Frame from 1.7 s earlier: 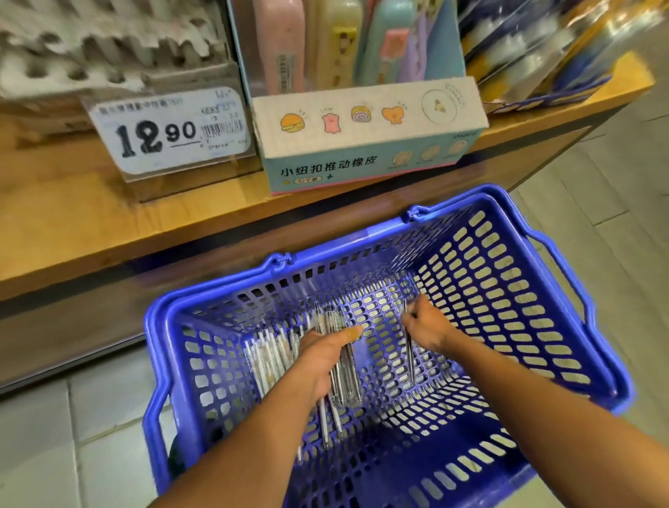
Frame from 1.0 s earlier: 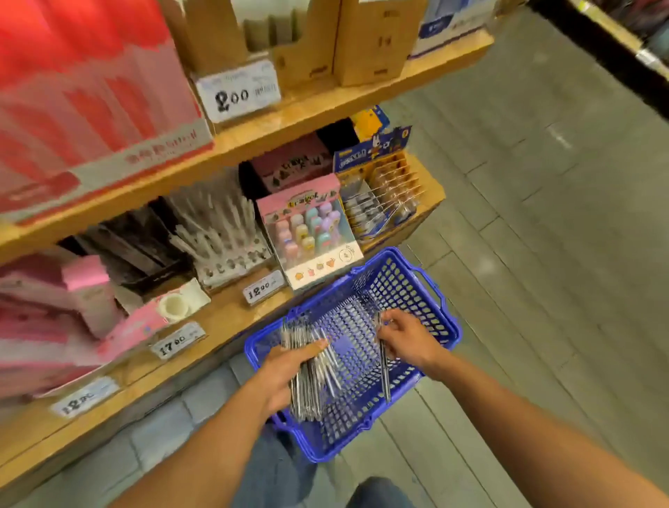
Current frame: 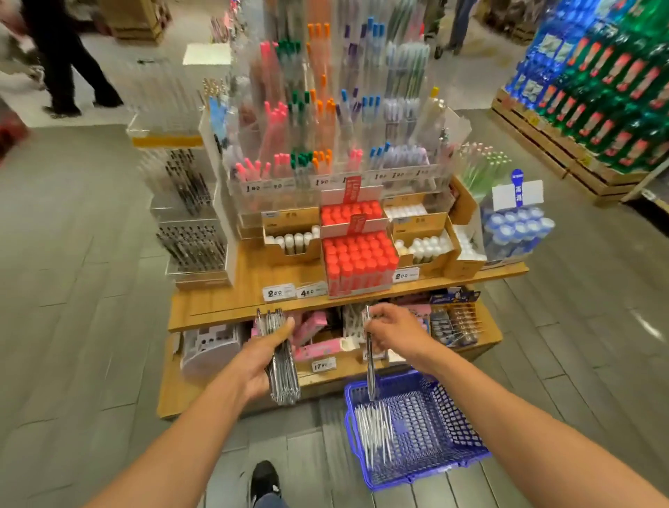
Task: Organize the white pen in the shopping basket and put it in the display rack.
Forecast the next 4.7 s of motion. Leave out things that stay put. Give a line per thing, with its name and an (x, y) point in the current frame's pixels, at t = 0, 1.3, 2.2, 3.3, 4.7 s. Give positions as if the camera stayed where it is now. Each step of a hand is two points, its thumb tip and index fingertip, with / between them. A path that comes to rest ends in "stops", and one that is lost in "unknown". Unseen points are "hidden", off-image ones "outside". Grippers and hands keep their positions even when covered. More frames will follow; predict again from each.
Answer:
bundle of grey pens: (279, 358) (127, 280) (126, 265) (120, 259) (108, 266)
grey pen: (369, 354) (165, 235) (163, 234) hidden hidden
left hand: (298, 327)/(307, 333) (143, 260)/(147, 264) (139, 249)/(145, 252) (135, 243)/(145, 250) (124, 248)/(135, 256)
right hand: (366, 326)/(364, 319) (179, 222)/(176, 216) (164, 229)/(169, 223) (155, 226)/(154, 231) (163, 236)/(166, 237)

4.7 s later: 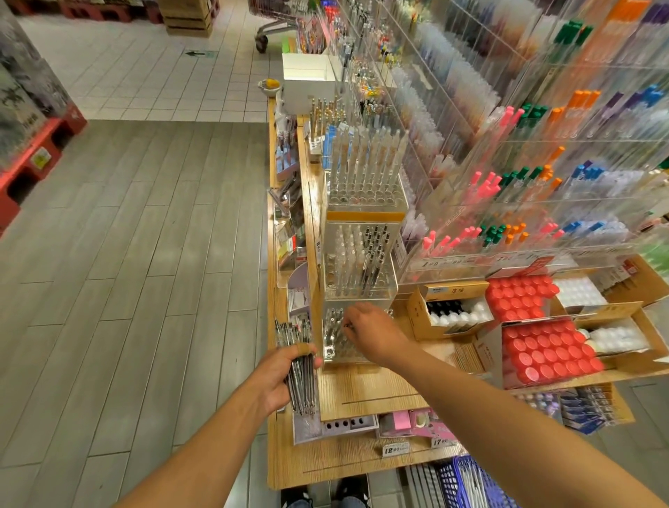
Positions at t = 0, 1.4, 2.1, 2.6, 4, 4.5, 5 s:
bundle of grey pens: (299, 369) (293, 367) (288, 367) (294, 368) (334, 381) (334, 384) (341, 385)
left hand: (320, 350)/(320, 353) (310, 347)/(313, 347) (302, 346)/(304, 345) (312, 350)/(315, 351) (353, 362)/(352, 357) (357, 367)/(353, 366) (364, 369)/(361, 367)
right hand: (345, 324)/(346, 324) (341, 305)/(336, 303) (331, 331)/(329, 328) (332, 327)/(325, 318) (397, 329)/(404, 335) (389, 334)/(400, 341) (388, 344)/(398, 336)

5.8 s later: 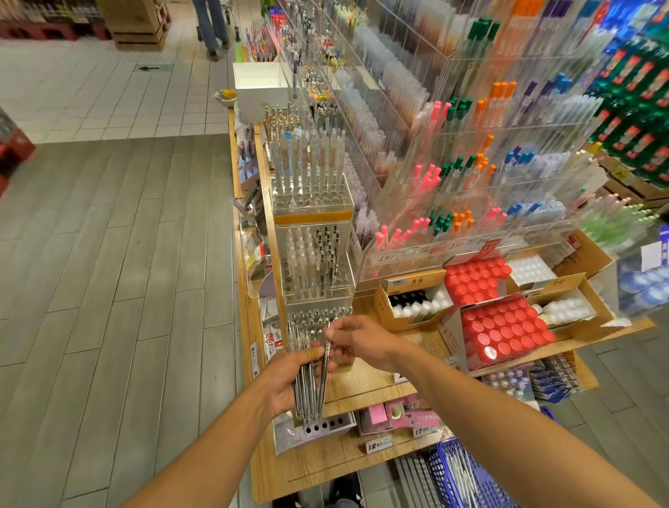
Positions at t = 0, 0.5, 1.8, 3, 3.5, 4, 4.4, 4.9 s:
bundle of grey pens: (307, 381) (292, 383) (301, 383) (292, 390) (290, 393) (298, 391) (291, 381) (289, 387)
grey pen: (324, 369) (348, 329) hidden hidden hidden hidden hidden hidden
grey pen: hidden hidden hidden hidden hidden (308, 378) (320, 367) (333, 340)
left hand: (328, 356)/(332, 355) (306, 354)/(312, 355) (320, 360)/(328, 362) (304, 364)/(308, 359) (303, 363)/(307, 363) (316, 363)/(318, 358) (307, 351)/(309, 352) (298, 361)/(304, 359)
right hand: (326, 334)/(326, 338) (349, 310)/(357, 310) (324, 332)/(325, 332) (342, 332)/(344, 333) (336, 333)/(337, 333) (310, 342)/(314, 343) (332, 325)/(332, 325) (336, 332)/(336, 328)

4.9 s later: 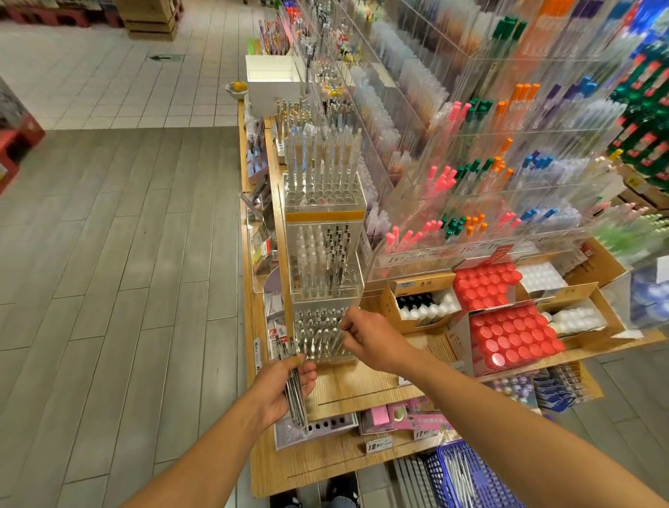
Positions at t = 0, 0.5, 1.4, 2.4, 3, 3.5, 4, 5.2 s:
grey pen: hidden hidden (317, 363) (329, 340) hidden hidden hidden hidden
grey pen: hidden hidden hidden hidden (306, 379) (315, 371) (320, 343) hidden
right hand: (343, 333)/(344, 329) (336, 337)/(337, 332) (322, 336)/(324, 333) (326, 334)/(333, 330) (307, 342)/(309, 343) (323, 329)/(321, 335) (325, 331)/(323, 325) (301, 338)/(300, 333)

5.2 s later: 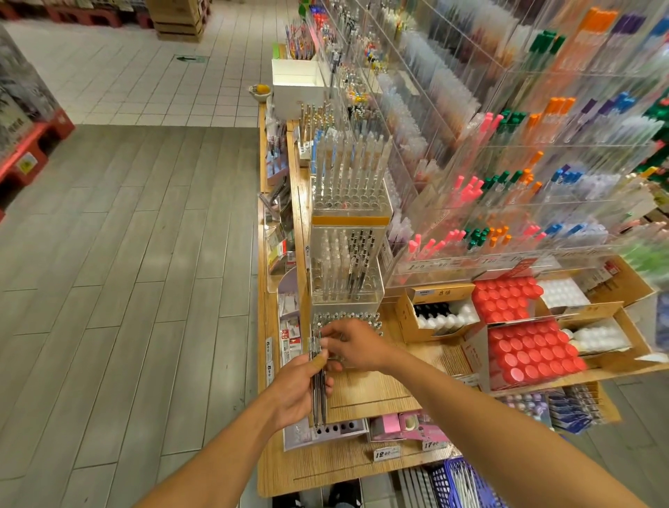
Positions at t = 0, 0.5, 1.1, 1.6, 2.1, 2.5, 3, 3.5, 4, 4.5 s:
bundle of grey pens: (316, 388) (301, 378) (294, 352) (297, 348) hidden hidden hidden hidden hidden hidden
grey pen: (323, 383) (338, 352) (335, 346) hidden hidden hidden hidden hidden hidden hidden
left hand: (328, 354)/(335, 357) (298, 346)/(316, 349) (294, 343)/(298, 342) (301, 347)/(304, 343) (310, 354)/(316, 344) (316, 355)/(316, 345) (314, 357)/(318, 351) (331, 383)/(328, 393) (435, 450)/(439, 462) outside
right hand: (320, 340)/(319, 335) (340, 321)/(343, 319) (337, 343)/(340, 339) (333, 343)/(333, 341) (374, 355)/(374, 338) (378, 347)/(375, 340) (375, 348)/(375, 339) (414, 380)/(410, 376) outside outside

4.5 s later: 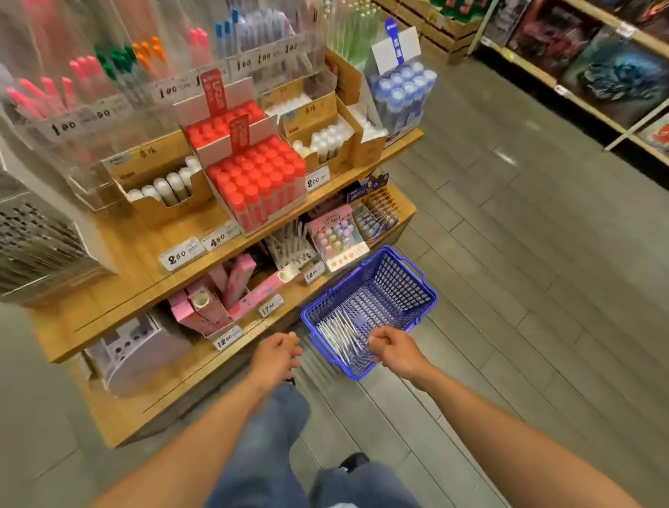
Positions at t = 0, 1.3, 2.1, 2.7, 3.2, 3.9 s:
white pen: hidden hidden hidden hidden (340, 312) (326, 325)
left hand: (293, 334)/(301, 344) (316, 307)/(320, 310) (328, 306)/(331, 310) (316, 307)/(323, 310) (322, 304)/(323, 307) (322, 306)/(325, 309)
right hand: (370, 343)/(368, 345) (349, 352)/(348, 348) (334, 340)/(339, 338) (353, 326)/(355, 326) (341, 320)/(343, 319) (349, 325)/(351, 323)

